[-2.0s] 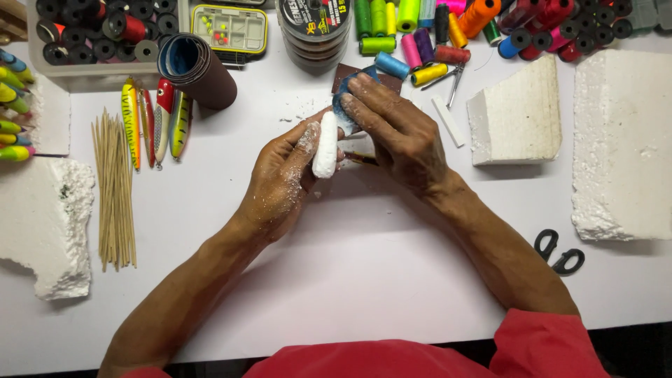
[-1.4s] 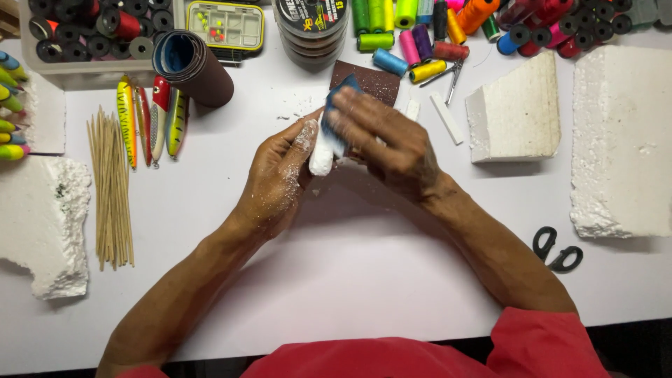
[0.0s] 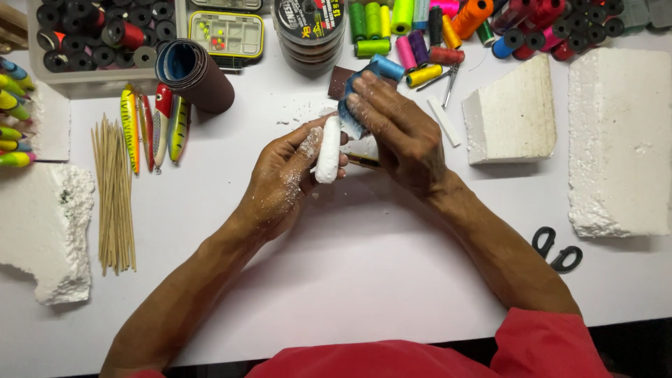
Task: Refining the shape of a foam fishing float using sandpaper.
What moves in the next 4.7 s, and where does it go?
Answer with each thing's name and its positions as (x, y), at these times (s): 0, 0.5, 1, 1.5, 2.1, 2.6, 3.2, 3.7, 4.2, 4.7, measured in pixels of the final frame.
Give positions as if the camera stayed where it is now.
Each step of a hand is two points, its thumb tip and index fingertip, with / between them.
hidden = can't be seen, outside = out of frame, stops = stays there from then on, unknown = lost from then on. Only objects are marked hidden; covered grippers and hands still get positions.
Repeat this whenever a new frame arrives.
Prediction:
white foam float: (329, 150) (320, 161) (330, 153) (329, 134) (337, 140) (336, 141) (334, 137) (334, 142) (321, 126) hidden
blue-backed sandpaper piece: (355, 105) (337, 140) (365, 83) (356, 115) (363, 117) (363, 118) (368, 110) (367, 110) (370, 105) (335, 140)
left hand: (318, 136)/(336, 118) (320, 135)/(339, 117) (324, 137)/(341, 112) (311, 134)/(314, 106) (300, 122)/(321, 127) (315, 125)/(341, 125) (333, 146)/(330, 127) (340, 155)/(330, 137) (327, 144)/(317, 114) (322, 141)/(335, 109)
right hand: (368, 122)/(345, 103) (349, 164)/(322, 150) (380, 102)/(371, 74) (332, 155)/(336, 127) (341, 151)/(348, 132) (338, 154)/(345, 129) (346, 136)/(348, 125) (359, 117)/(355, 131) (375, 113)/(396, 46) (359, 162)/(328, 148)

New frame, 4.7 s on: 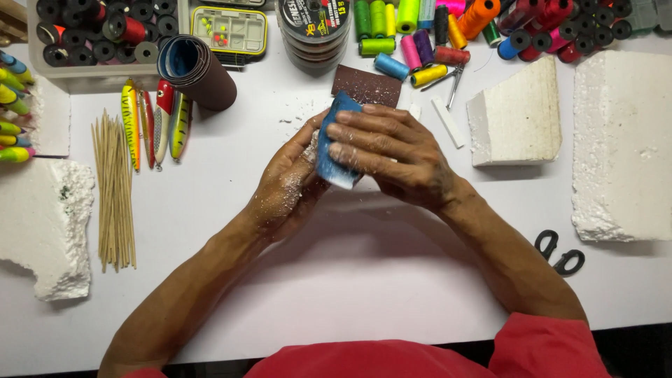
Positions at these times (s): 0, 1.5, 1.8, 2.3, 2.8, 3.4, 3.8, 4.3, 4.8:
white foam float: hidden (337, 144) (339, 144) (333, 147) (327, 150) (325, 143) (330, 148) (321, 140) (318, 135)
blue-backed sandpaper piece: (339, 141) (359, 106) (364, 101) (341, 141) (343, 131) (343, 141) (347, 120) (359, 106) (354, 117)
left hand: (326, 141)/(340, 109) (327, 140)/(342, 113) (327, 139)/(348, 115) (324, 142)/(344, 108) (322, 137)/(342, 111) (318, 136)/(340, 106) (318, 136)/(346, 115) (297, 115)/(337, 106) (305, 120)/(325, 99)
right hand: (363, 163)/(332, 149) (373, 123)/(356, 103) (379, 114)/(366, 94) (362, 161)/(333, 145) (354, 150)/(341, 132) (361, 158)/(339, 146) (356, 137)/(344, 120) (376, 122)/(358, 101) (372, 138)/(352, 115)

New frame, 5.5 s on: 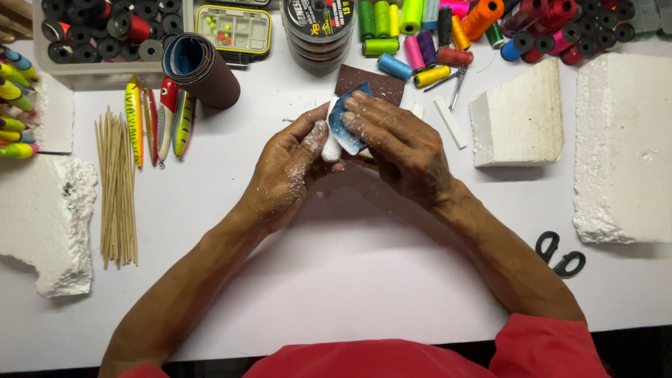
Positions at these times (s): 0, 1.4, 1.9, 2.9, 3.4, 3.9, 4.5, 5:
white foam float: (332, 138) (343, 147) (341, 146) (338, 145) (337, 151) (328, 137) (334, 121) (350, 148)
blue-backed sandpaper piece: (349, 119) (356, 105) (364, 108) (361, 109) (352, 109) (369, 100) (367, 108) (376, 107)
left hand: (324, 129)/(341, 104) (334, 142)/(351, 117) (330, 139)/(351, 119) (323, 137)/(347, 116) (323, 142)/(349, 117) (319, 122)/(340, 97) (313, 123)/(312, 125) (347, 155)/(357, 118)
right hand: (351, 153)/(347, 117) (371, 120)/(354, 101) (380, 120)/(364, 103) (372, 124)/(353, 108) (362, 120)/(344, 110) (389, 111)/(371, 94) (385, 122)/(366, 103) (382, 126)/(365, 105)

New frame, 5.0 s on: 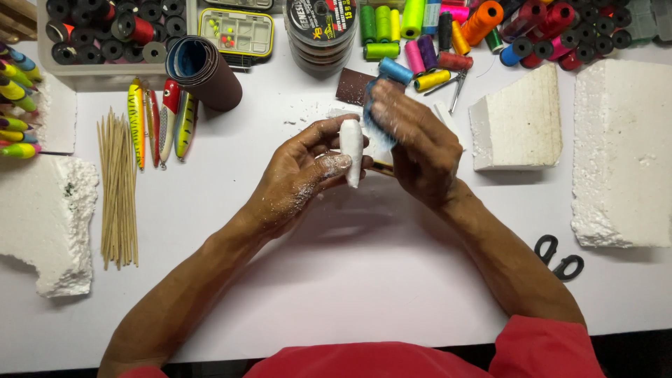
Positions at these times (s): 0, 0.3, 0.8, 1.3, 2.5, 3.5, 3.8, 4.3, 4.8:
white foam float: (351, 151) (351, 155) (344, 153) (347, 148) (325, 135) (350, 131) (347, 133) (352, 139) (352, 130)
blue-backed sandpaper piece: (377, 111) (376, 104) (362, 126) (386, 105) (349, 123) (338, 118) stops
left hand: (348, 158)/(358, 121) (344, 157)/(359, 126) (340, 153)/(355, 122) (341, 152)/(350, 107) (307, 116)/(310, 111) (342, 141)/(344, 107) (328, 127)/(334, 123) (334, 139)/(347, 127) (334, 136)/(355, 119)
right hand: (383, 129)/(367, 108) (386, 116)/(370, 98) (367, 138)/(348, 124) (393, 115)/(381, 97) (361, 126)/(369, 90) (357, 138)/(350, 113) (358, 135)/(348, 113) (375, 120)/(356, 113) (374, 117)/(374, 91)

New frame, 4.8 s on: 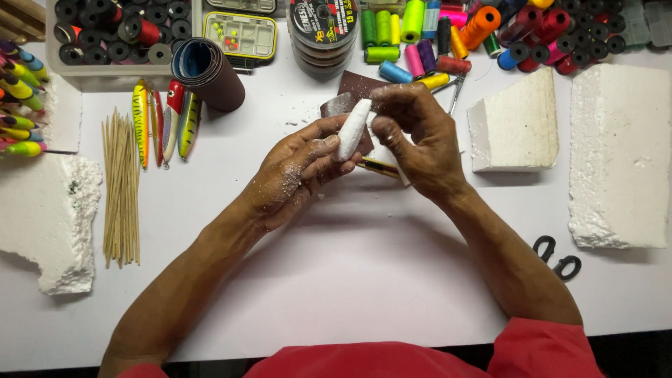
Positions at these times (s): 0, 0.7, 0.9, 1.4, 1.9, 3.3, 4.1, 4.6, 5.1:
white foam float: (353, 130) (347, 140) (338, 136) (328, 134) (329, 162) (324, 157) (335, 146) (336, 149) (338, 152)
blue-backed sandpaper piece: (342, 113) (342, 113) (358, 126) (369, 109) (340, 132) (343, 133) (368, 107) (343, 146) (363, 111)
left hand: (336, 135)/(356, 119) (332, 150)/(349, 107) (323, 130)/(340, 104) (314, 120)/(331, 100) (326, 138)/(346, 123) (324, 131)/(347, 116) (325, 132)/(344, 115) (323, 130)/(346, 105) (328, 136)/(348, 121)
right hand: (375, 117)/(375, 92) (360, 125)/(365, 105) (356, 143)/(363, 111) (367, 132)/(373, 106) (355, 139)/(332, 131) (350, 146)/(328, 129) (372, 120)/(354, 97) (351, 165)/(325, 145) (357, 135)/(348, 105)

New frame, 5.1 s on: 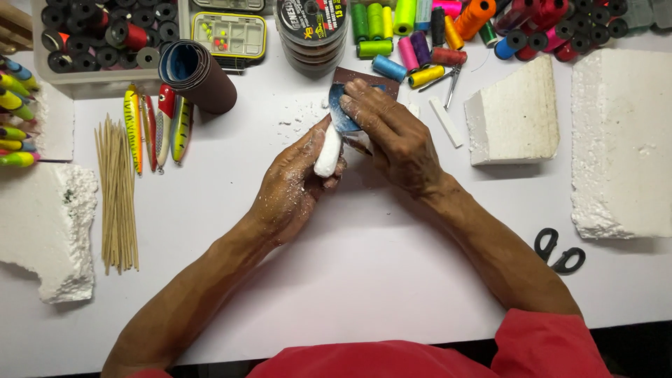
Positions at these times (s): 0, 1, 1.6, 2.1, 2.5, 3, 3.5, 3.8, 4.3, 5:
blue-backed sandpaper piece: (349, 108) (347, 112) (352, 99) (354, 106) (351, 112) (348, 132) (345, 143) (348, 123) (341, 121) (349, 101)
left hand: (318, 133)/(340, 116) (314, 128)/(339, 113) (314, 131)/(337, 118) (310, 127)/(330, 101) (315, 130)/(335, 112) (317, 126)/(336, 106) (319, 130)/(337, 110) (324, 137)/(341, 118) (323, 134)/(338, 114) (320, 135)/(336, 117)
right hand: (348, 132)/(337, 101) (358, 125)/(337, 103) (363, 117)/(344, 93) (370, 122)/(346, 100) (365, 127)/(342, 104) (361, 141)/(338, 122) (358, 147)/(332, 136) (358, 143)/(338, 116) (352, 131)/(331, 114) (362, 115)/(342, 96)

